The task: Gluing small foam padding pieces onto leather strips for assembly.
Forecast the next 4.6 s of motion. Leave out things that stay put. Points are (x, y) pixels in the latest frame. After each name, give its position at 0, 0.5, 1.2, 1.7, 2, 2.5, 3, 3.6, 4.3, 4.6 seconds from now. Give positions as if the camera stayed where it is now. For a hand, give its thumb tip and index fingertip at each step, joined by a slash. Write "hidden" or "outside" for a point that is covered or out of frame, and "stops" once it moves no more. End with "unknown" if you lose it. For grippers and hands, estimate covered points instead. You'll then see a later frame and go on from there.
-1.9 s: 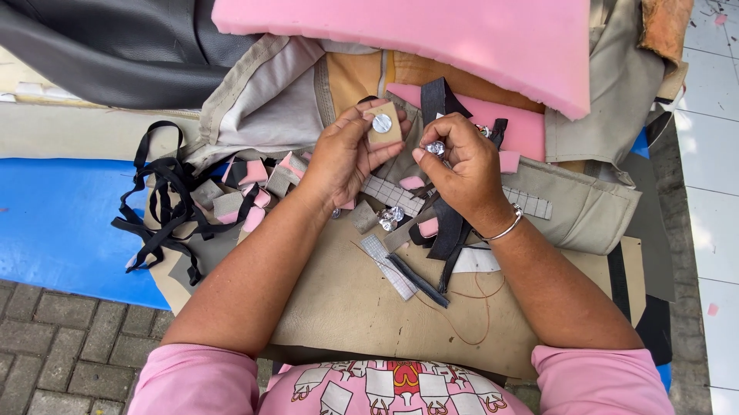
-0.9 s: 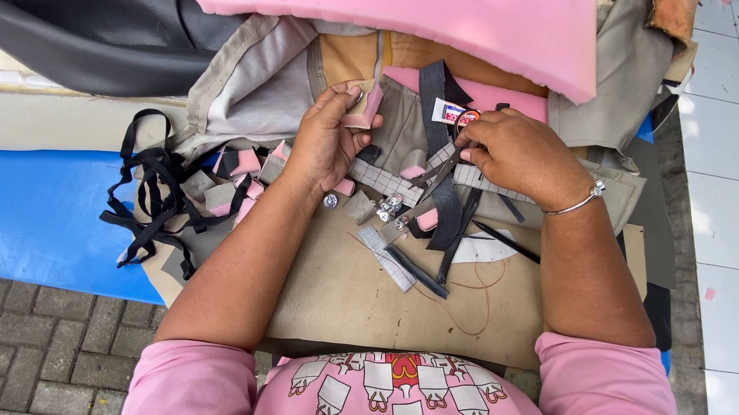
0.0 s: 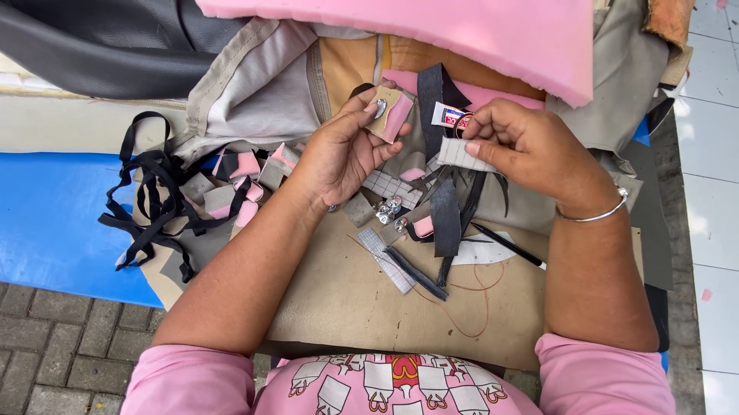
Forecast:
pink foam square with tan leather face: (389, 114) (393, 124) (393, 126) (394, 126) (420, 164) (403, 133) (397, 128) (396, 125) (393, 123) (382, 113)
black leather strip with gray grid backing: (468, 156) (462, 139) (463, 133) (474, 129) (468, 133) (505, 91) (418, 121) (413, 118) (413, 110) (406, 115)
round silver rhinestone button: (379, 108) (386, 130) (392, 137) (389, 139) (414, 178) (403, 147) (406, 144) (396, 135) (385, 125) (378, 118)
left hand: (375, 107)/(391, 92) (389, 126)/(391, 100) (395, 128)/(398, 105) (389, 126)/(397, 104) (420, 173)/(433, 145) (403, 141)/(406, 116) (407, 133)/(405, 99) (407, 129)/(409, 85) (382, 112)/(388, 92) (374, 105)/(378, 95)
right hand: (470, 149)/(466, 136) (476, 137)/(458, 123) (478, 129)/(461, 121) (479, 124)/(476, 101) (472, 116)/(470, 107) (516, 79)/(521, 71) (422, 128)/(418, 123) (413, 136)/(411, 120) (426, 132)/(419, 111) (407, 143)/(402, 114)

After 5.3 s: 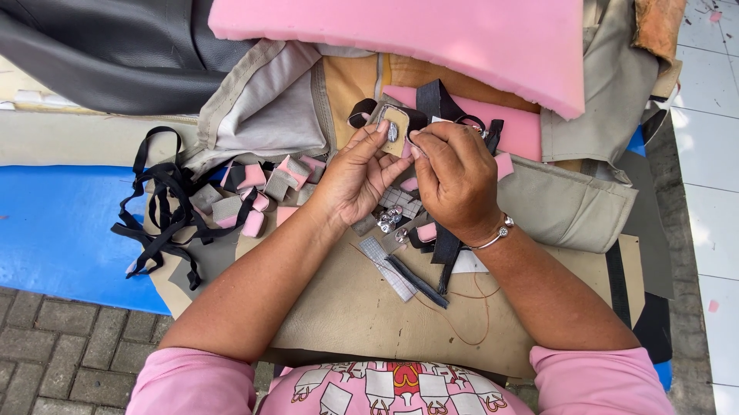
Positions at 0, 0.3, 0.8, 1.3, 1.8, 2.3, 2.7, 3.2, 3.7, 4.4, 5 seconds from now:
pink foam square with tan leather face: (391, 129) (388, 126) (392, 128) (394, 115) (417, 131) (400, 134) (395, 179) (377, 187) stops
black leather strip with gray grid backing: (415, 121) (405, 125) (406, 124) (410, 114) (432, 143) (422, 117) (413, 124) (381, 144) (391, 142) (421, 142) (428, 141)
white glue tube: (451, 124) (451, 124) (451, 124) hidden hidden hidden hidden (455, 128) (469, 99) (484, 114) (496, 99)
round silver rhinestone button: (391, 131) (384, 127) (388, 129) (387, 115) (418, 132) (406, 144) hidden hidden hidden hidden hidden
left hand: (384, 123)/(389, 128) (381, 118)/(384, 129) (383, 123)/(388, 136) (404, 142)/(381, 115) (409, 152)/(391, 94) (398, 143)/(401, 106) (398, 145)/(398, 119) (350, 112)/(354, 88) (377, 124)/(360, 92) (397, 116)/(402, 110) (417, 138)/(419, 123)
right hand: (420, 142)/(413, 133) (395, 161)/(398, 136) (408, 150)/(402, 135) (420, 141)/(406, 131) (415, 153)/(422, 101) (420, 141)/(435, 99) (441, 126)/(433, 112) (471, 132)/(462, 121) (467, 93)/(477, 85) (444, 122)/(464, 110) (462, 102)/(471, 101)

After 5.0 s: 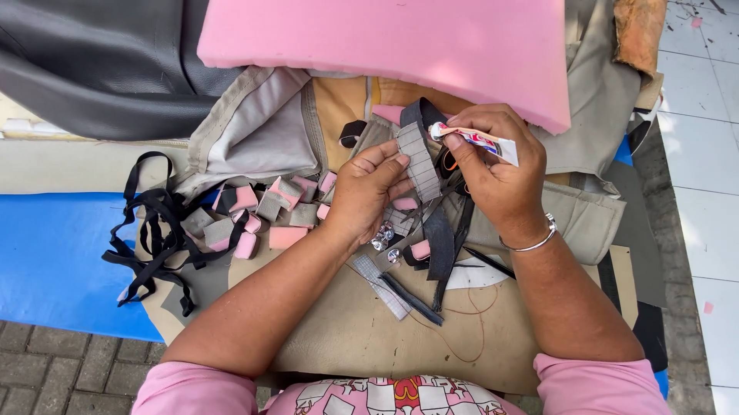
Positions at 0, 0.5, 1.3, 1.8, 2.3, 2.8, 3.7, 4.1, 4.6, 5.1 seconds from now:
black leather strip with gray grid backing: (418, 161) (424, 179) (425, 176) (425, 176) (411, 167) (398, 148) (392, 146) (414, 157) (400, 154) (398, 152)
white glue tube: (476, 141) (443, 148) (462, 141) (464, 135) (458, 151) (434, 161) (436, 154) (452, 135) (437, 165) (431, 168)
left hand: (407, 159)/(409, 143) (410, 171)/(413, 149) (413, 171)/(417, 153) (414, 171)/(418, 152) (400, 158)/(405, 142) (381, 143)/(385, 128) (373, 139)/(377, 126) (399, 150)/(413, 152) (389, 149)/(397, 148) (391, 145)/(398, 144)
right hand: (448, 128)/(457, 127) (428, 142)/(432, 140) (439, 135)/(445, 134) (446, 128)/(454, 126) (434, 146)/(440, 146) (423, 150)/(426, 148) (413, 175)/(410, 163) (420, 153)/(422, 144) (410, 158)/(413, 154) (413, 153)/(416, 152)

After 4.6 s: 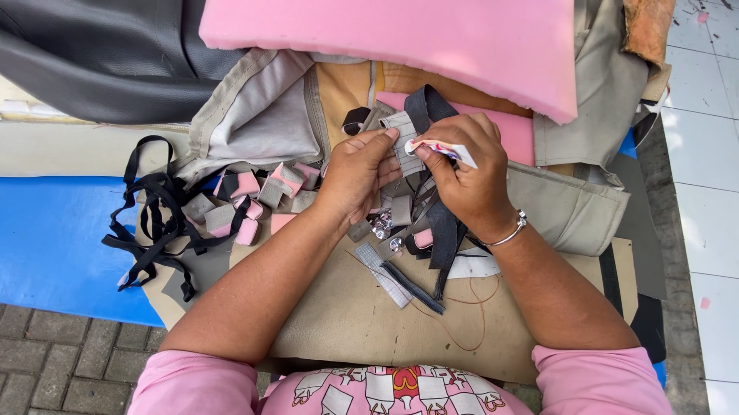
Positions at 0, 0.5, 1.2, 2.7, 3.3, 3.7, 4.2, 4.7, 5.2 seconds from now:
black leather strip with gray grid backing: (404, 142) (402, 139) (393, 127) (398, 136) (412, 151) (416, 134) (429, 150) (438, 156) (418, 140)
white glue tube: (443, 151) (436, 156) (424, 167) (446, 156) (450, 155) (498, 131) (502, 126) (517, 115) (493, 128)
left hand: (394, 136)/(401, 135) (396, 133)/(403, 131) (382, 123)/(392, 124) (389, 125)/(397, 123) (410, 148)/(421, 143) (420, 155)/(422, 104) (426, 170)/(427, 125) (432, 179)/(437, 135) (416, 157)/(417, 109)
right hand: (416, 143)/(420, 139) (419, 139)/(423, 137) (409, 150)/(412, 150) (428, 135)/(435, 134) (422, 140)/(429, 138) (458, 116)/(465, 116) (455, 115)/(467, 116) (463, 109)/(473, 108) (489, 142)/(488, 123)

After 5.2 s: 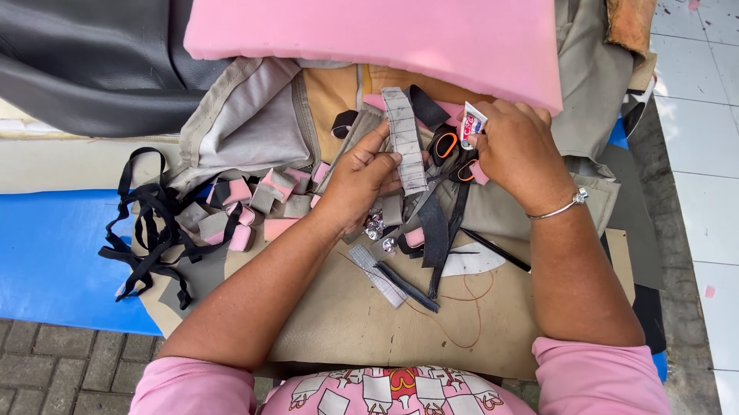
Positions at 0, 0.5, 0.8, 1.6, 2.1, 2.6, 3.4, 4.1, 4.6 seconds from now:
pink foam square with tan leather face: hidden hidden hidden (382, 145) (391, 143) (401, 159) (399, 153) (390, 145) (378, 130)
black leather strip with gray grid backing: (404, 141) (406, 133) (425, 147) (435, 128) (409, 120) (405, 132) (405, 131) (411, 128) (404, 126)
white glue tube: (471, 126) (424, 201) stops
left hand: (403, 158)/(401, 110) (400, 155)/(399, 108) (406, 162)/(409, 119) (382, 172)/(386, 120) (388, 148)/(368, 90) (400, 166)/(385, 94) (398, 158)/(396, 116) (390, 149)/(394, 119) (383, 132)/(376, 96)
right hand: (477, 139)/(474, 121) (427, 127)/(418, 122) (430, 129)/(433, 121) (441, 130)/(446, 131) (426, 139)/(419, 132) (431, 129)/(423, 124) (437, 130)/(429, 128) (427, 141)/(418, 132) (410, 153)/(417, 115)

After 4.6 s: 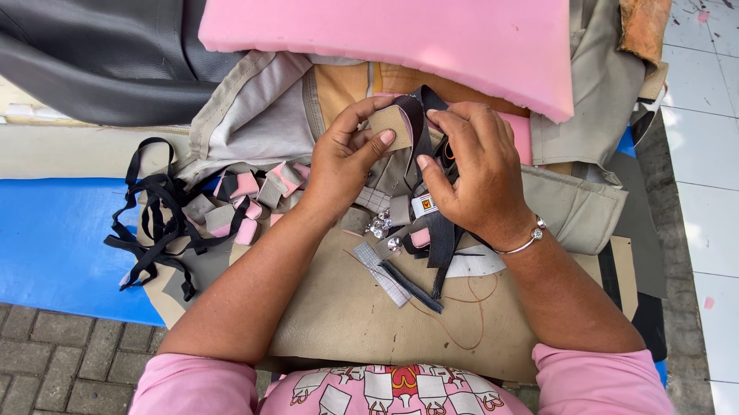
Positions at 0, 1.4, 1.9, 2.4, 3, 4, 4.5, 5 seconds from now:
pink foam square with tan leather face: (390, 128) (388, 124) (390, 130) (394, 131) (404, 125) (414, 127) (419, 128) (412, 127)
black leather strip with gray grid backing: (416, 124) (414, 123) (410, 133) (410, 134) (416, 126) (432, 132) (434, 152) (421, 144)
left hand: (394, 130)/(389, 94) (386, 125)/(386, 103) (389, 132)/(390, 113) (386, 129)/(391, 132) (405, 146)/(403, 142) (399, 144)/(407, 138) (408, 150)/(406, 108) (404, 149)/(398, 108)
right hand: (422, 152)/(431, 114) (439, 150)/(425, 142) (427, 164)/(416, 165) (416, 153)/(410, 152) (418, 153)/(419, 135) (423, 141)/(431, 121) (426, 147)/(436, 105) (420, 151)/(434, 101)

